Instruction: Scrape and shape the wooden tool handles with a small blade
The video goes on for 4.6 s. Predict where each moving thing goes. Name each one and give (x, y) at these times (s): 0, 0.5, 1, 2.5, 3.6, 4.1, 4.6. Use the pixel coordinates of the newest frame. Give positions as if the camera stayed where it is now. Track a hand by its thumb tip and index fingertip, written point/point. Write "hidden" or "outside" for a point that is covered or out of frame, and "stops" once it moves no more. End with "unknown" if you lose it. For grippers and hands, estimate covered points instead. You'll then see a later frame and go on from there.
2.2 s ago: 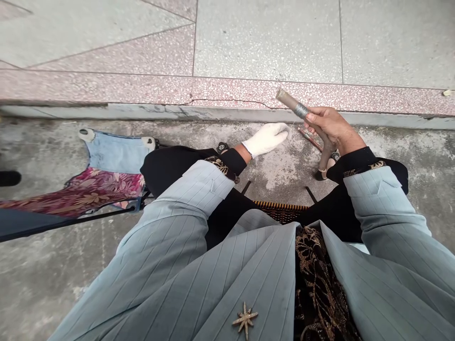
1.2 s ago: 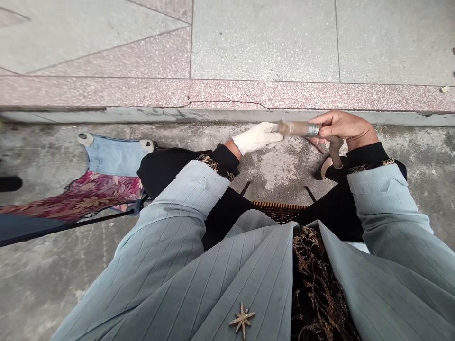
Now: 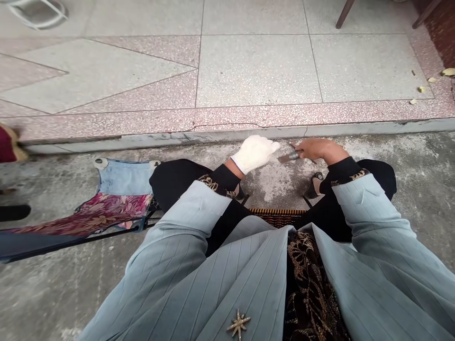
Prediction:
crooked wooden handle wrapped with wire: (299, 154) (304, 140) (306, 133) (311, 126) (308, 127) (292, 139) (270, 149)
left hand: (272, 150)/(276, 149) (283, 148)/(284, 153) (276, 160)/(285, 162) (276, 152)/(279, 149) (274, 154)/(275, 153) (260, 137)/(256, 138) unknown
right hand: (299, 157)/(298, 158) (303, 145)/(293, 143) (306, 132)/(299, 131) (312, 121)/(309, 124) (309, 124)/(307, 126) (289, 136)/(284, 134) (265, 158)/(258, 143)

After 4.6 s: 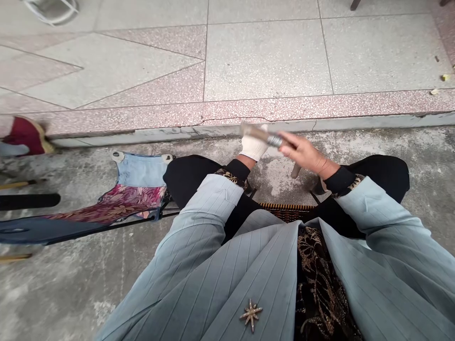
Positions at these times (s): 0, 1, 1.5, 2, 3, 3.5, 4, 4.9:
crooked wooden handle wrapped with wire: (280, 143) (316, 118) (312, 121) (304, 125) (303, 172) (306, 128) (304, 172) (308, 169)
right hand: (275, 152)/(268, 136) (313, 104)/(314, 113) (307, 112)/(309, 118) (299, 119)/(299, 123) (308, 178)/(298, 177) (305, 133)/(305, 134) (304, 171)/(305, 165) (305, 167)/(306, 162)

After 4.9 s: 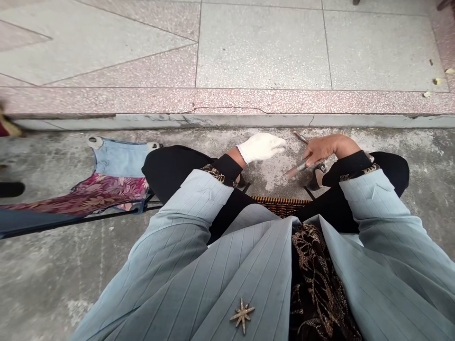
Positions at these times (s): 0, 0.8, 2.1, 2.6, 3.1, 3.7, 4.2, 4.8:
crooked wooden handle wrapped with wire: (305, 164) (311, 122) (309, 132) (320, 122) (311, 127) (301, 160) (320, 112) (306, 161)
left hand: (281, 150)/(282, 150) (281, 145)/(281, 143) (282, 148)/(279, 147) (283, 140)/(284, 146) (283, 147)/(281, 147) (283, 145)/(284, 146) (288, 144)/(288, 149) (281, 145)/(280, 145)
right hand: (302, 161)/(303, 157) (309, 125)/(309, 125) (308, 137)/(309, 138) (317, 122)/(313, 127) (306, 131)/(309, 134) (303, 166)/(300, 167) (316, 99)/(311, 112) (306, 166)/(307, 165)

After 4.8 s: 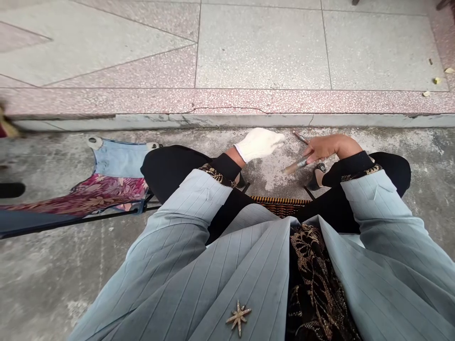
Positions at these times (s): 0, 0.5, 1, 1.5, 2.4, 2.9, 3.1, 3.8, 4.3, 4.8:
crooked wooden handle wrapped with wire: (305, 161) (310, 124) (305, 143) (319, 121) (303, 155) (312, 124) (306, 139) (308, 132) (307, 133) (301, 158)
left hand: (280, 145)/(279, 145) (283, 143)/(282, 147) (281, 148)/(279, 149) (283, 142)/(284, 145) (285, 151)/(286, 153) (284, 148)/(282, 150) (283, 150)/(281, 150) (287, 145)/(284, 152) (283, 148)/(280, 149) (284, 148)/(284, 150)
right hand: (305, 166)/(306, 165) (303, 124)/(308, 131) (305, 148)/(305, 148) (319, 116)/(315, 123) (305, 161)/(296, 162) (303, 124)/(307, 128) (303, 146)/(306, 145) (304, 132)/(302, 134) (305, 136)/(306, 138) (303, 164)/(300, 165)

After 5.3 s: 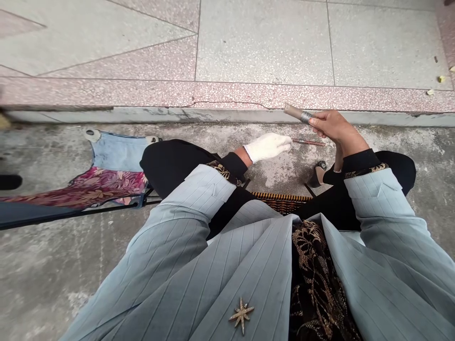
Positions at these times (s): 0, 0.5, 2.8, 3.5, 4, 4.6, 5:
crooked wooden handle wrapped with wire: (313, 121) hidden (304, 154) (307, 138) (305, 150) (308, 131) (301, 157)
left hand: (288, 146)/(286, 149) (286, 145)/(286, 147) (287, 144)/(286, 147) (287, 156)/(283, 157) (284, 147)/(283, 149) (287, 150)/(284, 150) (285, 140)/(283, 142)

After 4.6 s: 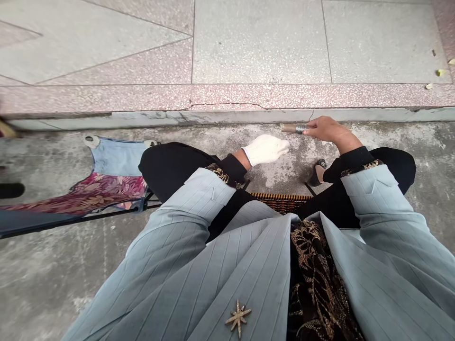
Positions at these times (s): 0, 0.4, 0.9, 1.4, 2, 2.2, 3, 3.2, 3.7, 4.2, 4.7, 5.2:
crooked wooden handle wrapped with wire: (306, 130) (300, 156) (311, 127) (296, 160) (296, 130) (296, 128) (297, 137) (297, 138) (295, 164) (305, 129) (300, 161) (305, 130)
left hand: (286, 149)/(283, 149) (283, 139)/(281, 142) (285, 145)/(282, 149) (282, 154)/(279, 154) (272, 151)/(270, 155) (270, 153)/(268, 154) (277, 156)/(276, 158) (275, 154)/(273, 154) (277, 154)/(277, 154) (282, 152)/(280, 158) (279, 155)/(278, 155) (278, 150)/(277, 152)
right hand: (301, 133)/(305, 134) (299, 161)/(300, 162) (302, 125)/(302, 130) (297, 165)/(295, 164) (291, 134)/(284, 124) (292, 134)/(289, 125) (293, 134)/(289, 134) (295, 140)/(294, 138) (293, 169)/(294, 168) (300, 127)/(293, 127) (299, 164)/(302, 165) (299, 123)/(293, 125)

